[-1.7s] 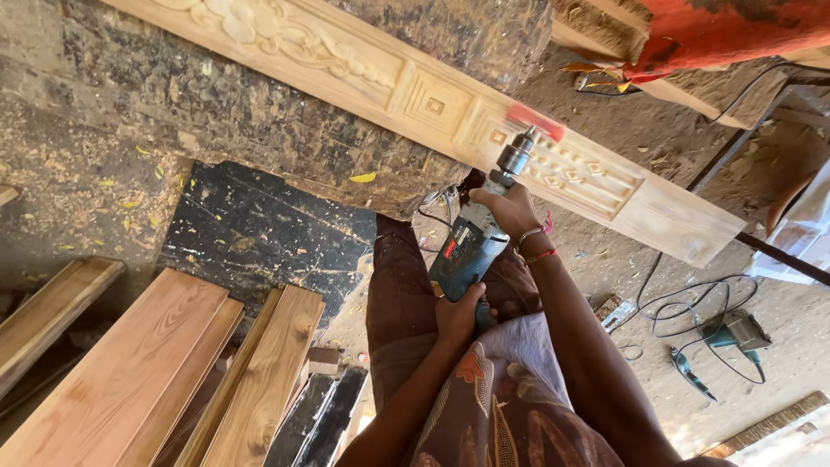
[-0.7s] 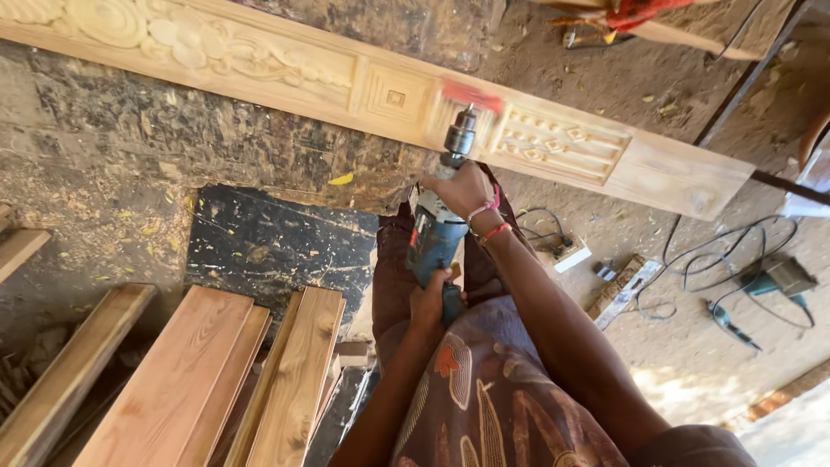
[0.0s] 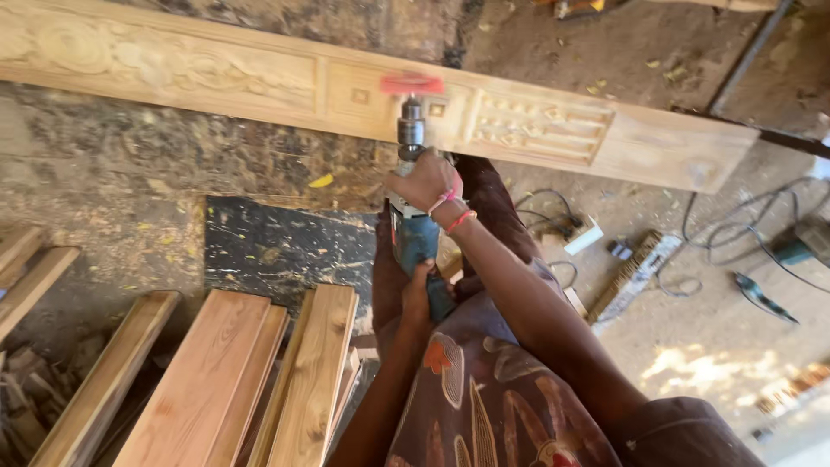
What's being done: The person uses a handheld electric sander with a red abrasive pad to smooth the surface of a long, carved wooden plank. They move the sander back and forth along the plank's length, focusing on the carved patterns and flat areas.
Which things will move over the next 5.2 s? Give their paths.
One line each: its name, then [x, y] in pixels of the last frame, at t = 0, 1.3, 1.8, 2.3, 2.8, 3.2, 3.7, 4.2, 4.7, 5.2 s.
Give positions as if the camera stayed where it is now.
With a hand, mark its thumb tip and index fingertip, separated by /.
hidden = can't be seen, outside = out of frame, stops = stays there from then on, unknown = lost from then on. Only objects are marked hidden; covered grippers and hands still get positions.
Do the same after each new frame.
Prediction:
blue electric drill with red sanding wheel: [414, 217] [406, 235] [405, 230] [402, 243] [437, 250] [395, 240] [425, 272] [404, 264] [416, 266] [433, 265]
left hand: [427, 265]/[436, 274] [414, 277]/[417, 282] [410, 283]/[414, 293] [408, 295]/[414, 300] [420, 297]/[422, 302] [392, 289]/[407, 295] [413, 307]/[420, 317] [400, 300]/[414, 312] [407, 305]/[414, 315] [417, 296]/[424, 308]
right hand: [393, 178]/[429, 164] [385, 187]/[419, 178] [389, 190]/[413, 179] [386, 207]/[407, 196] [432, 207]/[469, 214] [375, 206]/[401, 224] [424, 224]/[456, 217] [379, 215]/[420, 212] [404, 213]/[425, 220] [423, 205]/[463, 186]

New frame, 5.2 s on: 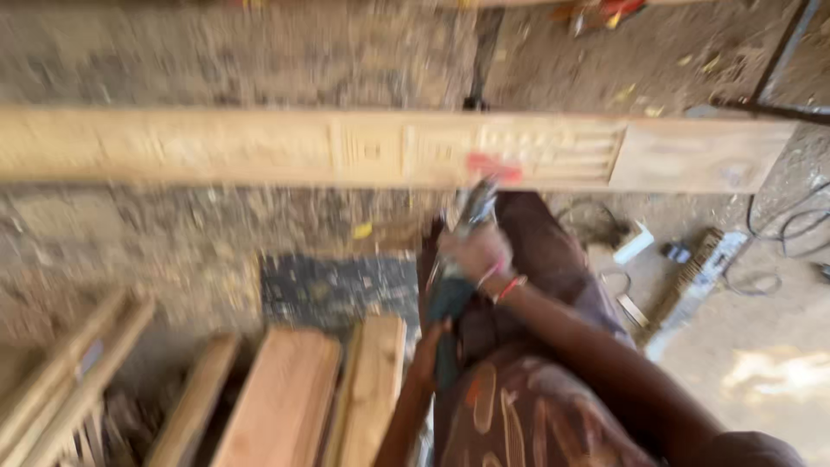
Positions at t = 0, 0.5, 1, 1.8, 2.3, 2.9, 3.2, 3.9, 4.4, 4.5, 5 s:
blue electric drill with red sanding wheel: [454, 279] [419, 266] [420, 261] [383, 260] [435, 254] [378, 236] [336, 246] [369, 230] [330, 240] [316, 250] [318, 255]
left hand: [440, 309]/[448, 320] [424, 305]/[434, 311] [429, 303]/[433, 308] [391, 310]/[359, 302] [438, 321]/[415, 287] [373, 293]/[355, 272] [345, 300]/[329, 281] [370, 290]/[363, 267] [344, 301]/[353, 277] [337, 306]/[345, 279] [327, 317]/[342, 291]
right hand: [439, 222]/[479, 199] [392, 226]/[425, 214] [407, 229]/[422, 223] [381, 205]/[377, 212] [417, 195]/[416, 201] [368, 166]/[374, 173] [307, 180]/[325, 185] [365, 176]/[388, 187] [306, 189]/[329, 179] [284, 188]/[302, 175] [294, 191]/[306, 183]

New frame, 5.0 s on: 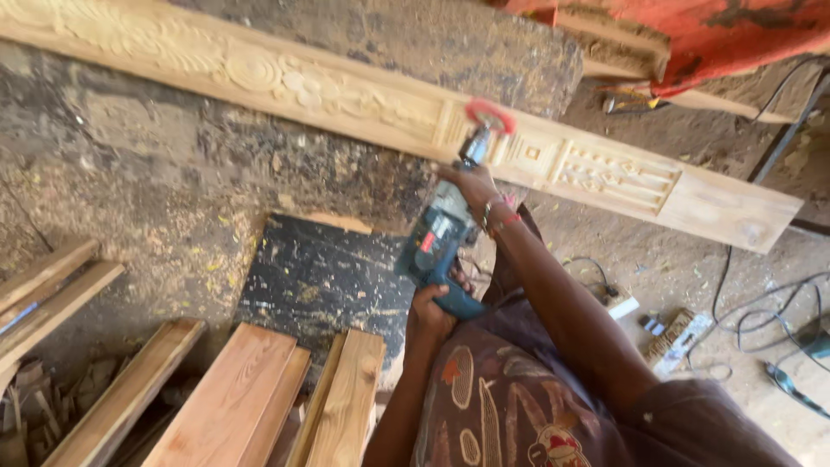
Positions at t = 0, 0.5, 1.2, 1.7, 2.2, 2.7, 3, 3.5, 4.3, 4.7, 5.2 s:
blue electric drill with red sanding wheel: [440, 231] [451, 234] [436, 228] [462, 247] [446, 235] [484, 236] [457, 227] [472, 222] [458, 231] [474, 235] [467, 226]
left hand: [441, 291]/[453, 270] [450, 288]/[461, 270] [447, 282]/[459, 268] [462, 296]/[477, 286] [455, 284]/[468, 272] [483, 287]/[494, 276] [475, 282]/[457, 271] [449, 270]/[440, 242] [460, 272]/[438, 251] [481, 275]/[461, 254] [479, 269]/[458, 253]
right hand: [434, 167]/[440, 165] [455, 171]/[462, 169] [422, 170]/[439, 173] [455, 187]/[474, 184] [422, 178]/[447, 183] [483, 171]/[492, 175] [449, 176]/[447, 182] [465, 158]/[470, 162] [453, 177]/[463, 179] [458, 176]/[469, 175] [451, 173]/[465, 172]

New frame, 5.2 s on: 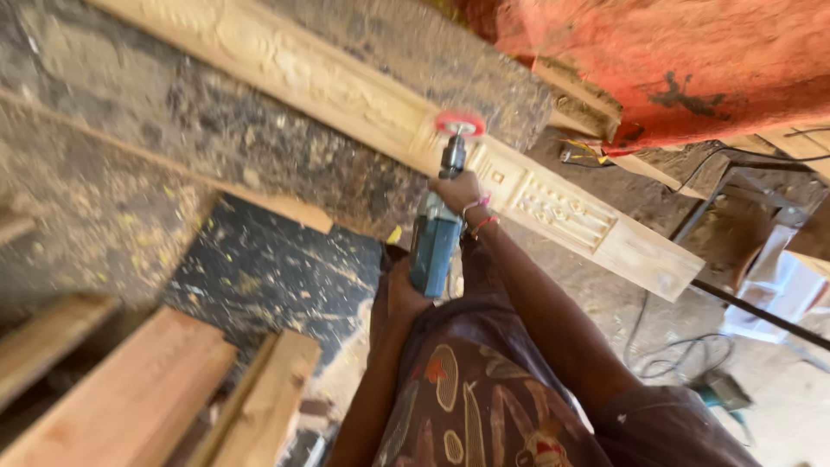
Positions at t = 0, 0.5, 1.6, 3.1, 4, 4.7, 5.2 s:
blue electric drill with red sanding wheel: [437, 239] [393, 215] [349, 64] [339, 101] [367, 195] [459, 246] [460, 259]
left hand: [440, 282]/[424, 262] [380, 274]/[377, 253] [313, 25]/[314, 53] [302, 80]/[300, 90] [343, 236]/[352, 232] [448, 298]/[415, 270] [464, 317]/[446, 284]
right hand: [433, 185]/[446, 189] [428, 154]/[420, 166] [423, 70]/[395, 62] [405, 87]/[392, 90] [398, 142]/[390, 145] [489, 191]/[476, 202] [469, 203]/[461, 209]

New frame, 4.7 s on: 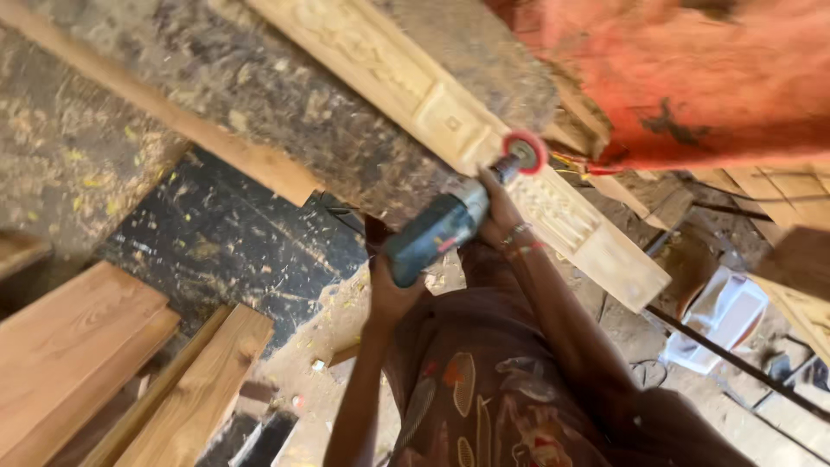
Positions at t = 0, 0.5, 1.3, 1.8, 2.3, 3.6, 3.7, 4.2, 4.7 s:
blue electric drill with red sanding wheel: [445, 226] [443, 241] [439, 253] [453, 265] [434, 240] [404, 242] [405, 255] [416, 260] [435, 212]
left hand: [426, 277]/[397, 243] [438, 300]/[425, 264] [435, 287]/[417, 266] [435, 309]/[432, 283] [430, 295]/[419, 270] [375, 299]/[369, 253] [378, 297]/[377, 253] [379, 301]/[380, 258] [405, 264]/[401, 257]
right hand: [483, 174]/[468, 184] [461, 184]/[451, 190] [436, 195]/[441, 193] [477, 216]/[493, 218] [443, 178]/[441, 180] [434, 196]/[429, 200] [447, 211]/[448, 216] [454, 215]/[450, 223] [495, 195]/[465, 181]

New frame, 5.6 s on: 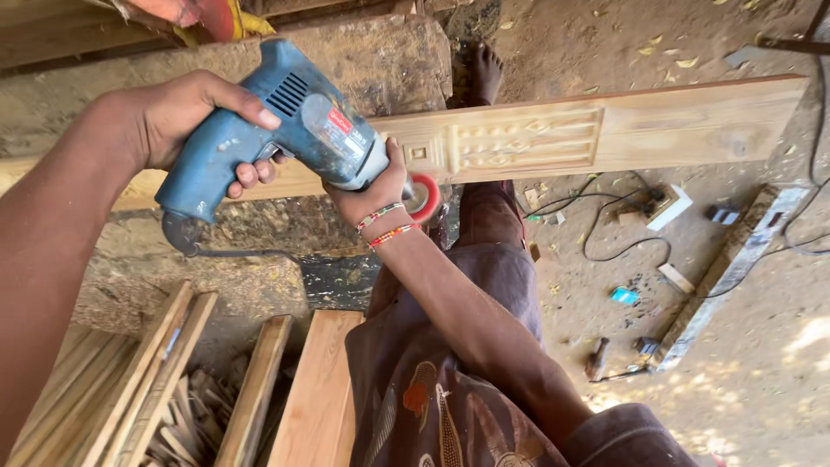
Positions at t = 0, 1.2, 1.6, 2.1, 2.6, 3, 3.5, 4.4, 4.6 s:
blue electric drill with red sanding wheel: [309, 127] [325, 171] [334, 198] [338, 186] [316, 172] [339, 157] [389, 108] [393, 102] [400, 98]
left hand: [265, 129]/[277, 149] [342, 181]/[309, 152] [332, 234]/[328, 230] [323, 187]/[319, 197] [273, 197]/[271, 209] [338, 157]/[326, 172] [406, 74]/[373, 94] [409, 64]/[381, 87] [414, 75]/[385, 84]
right hand: [388, 145]/[352, 132] [372, 175]/[345, 185] [366, 210]/[383, 173] [377, 215]/[385, 190] [378, 204]/[392, 181] [375, 202]/[388, 182] [396, 179]/[409, 157] [407, 174]/[423, 151] [412, 176]/[430, 153]

